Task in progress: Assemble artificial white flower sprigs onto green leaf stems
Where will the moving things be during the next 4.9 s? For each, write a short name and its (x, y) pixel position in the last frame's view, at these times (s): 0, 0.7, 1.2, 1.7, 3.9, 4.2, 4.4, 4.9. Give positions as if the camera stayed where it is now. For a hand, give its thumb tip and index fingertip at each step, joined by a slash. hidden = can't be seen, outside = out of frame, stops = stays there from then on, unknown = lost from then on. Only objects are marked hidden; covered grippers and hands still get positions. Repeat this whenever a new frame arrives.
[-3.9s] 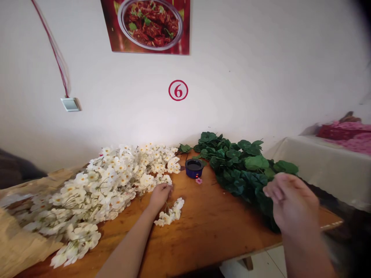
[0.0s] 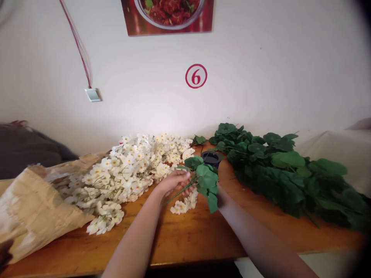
green leaf stem with bare wire tips: (203, 178) (178, 163) (174, 159) hidden (179, 153) (180, 156) stops
small bunch of white flower sprigs: (185, 203) (185, 203) (202, 187) (204, 176) (204, 180) (205, 181) stops
left hand: (186, 171)/(192, 183) (173, 161)/(173, 169) (169, 160)/(170, 172) unknown

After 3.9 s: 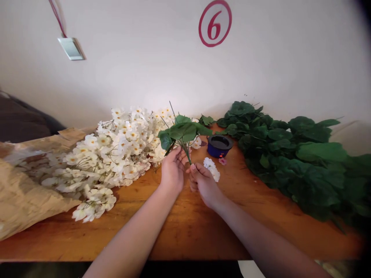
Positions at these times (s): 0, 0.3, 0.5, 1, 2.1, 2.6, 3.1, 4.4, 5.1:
green leaf stem with bare wire tips: (183, 134) (183, 138) (187, 138) (187, 140) (189, 141) (192, 139) (186, 139) (189, 143) (192, 137)
left hand: (181, 148)/(182, 148) (182, 150)/(182, 151) (185, 150)/(186, 153) (182, 150)/(183, 154) (190, 154)/(189, 160) (191, 153)/(190, 157) (188, 151)/(186, 154) (192, 155)/(189, 160) (194, 156)/(195, 157)
right hand: (191, 165)/(191, 173) (189, 169)/(191, 177) (188, 169)/(189, 177) (187, 169)/(187, 176) (189, 168)/(191, 176) (191, 166)/(192, 174) (191, 167)/(191, 175) (192, 171)/(191, 179) (199, 164)/(194, 168)

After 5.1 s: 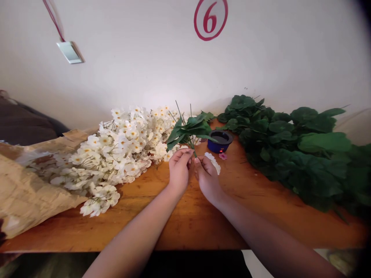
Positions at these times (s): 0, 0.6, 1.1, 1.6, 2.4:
green leaf stem with bare wire tips: (189, 133) (182, 139) (185, 137) (188, 138) (184, 139)
left hand: (192, 151)/(193, 153) (181, 147)/(179, 157) (185, 144)/(179, 155) (189, 147)/(187, 151) (182, 146)/(180, 154)

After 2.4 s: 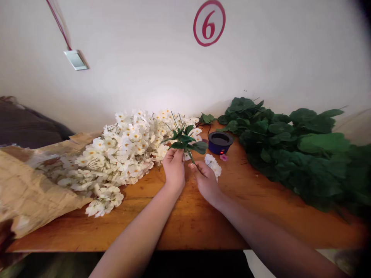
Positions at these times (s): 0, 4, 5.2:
green leaf stem with bare wire tips: (185, 141) (190, 153) (197, 135)
small bunch of white flower sprigs: (213, 165) (217, 163) (211, 157)
left hand: (183, 147)/(182, 156) (188, 149)/(186, 155) (190, 148)/(188, 142)
right hand: (192, 165)/(191, 171) (202, 169)/(200, 178) (200, 157)/(197, 162)

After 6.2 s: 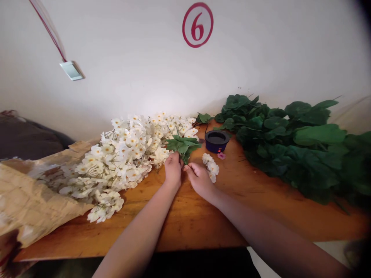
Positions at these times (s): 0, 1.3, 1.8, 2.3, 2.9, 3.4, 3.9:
green leaf stem with bare wire tips: (183, 146) (181, 149) (181, 148) (178, 153) (183, 145) (187, 142) (183, 147)
left hand: (180, 152)/(178, 162) (182, 151)/(181, 159) (185, 152)/(181, 160) (184, 153)/(182, 159) (186, 153)/(186, 154) (173, 154)/(171, 157) (161, 144)/(162, 143)
right hand: (186, 166)/(185, 172) (189, 168)/(188, 165) (191, 170)/(188, 166) (190, 175)/(188, 172) (193, 165)/(188, 162) (192, 161)/(191, 164) (192, 160)/(192, 165)

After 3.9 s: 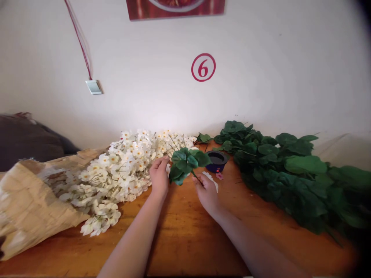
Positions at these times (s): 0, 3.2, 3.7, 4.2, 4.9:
green leaf stem with bare wire tips: (187, 163) (186, 179) (185, 178) (184, 178) (191, 188)
left hand: (168, 158)/(168, 158) (180, 163)/(178, 164) unknown
right hand: (194, 177)/(193, 181) (184, 189)/(187, 197) unknown

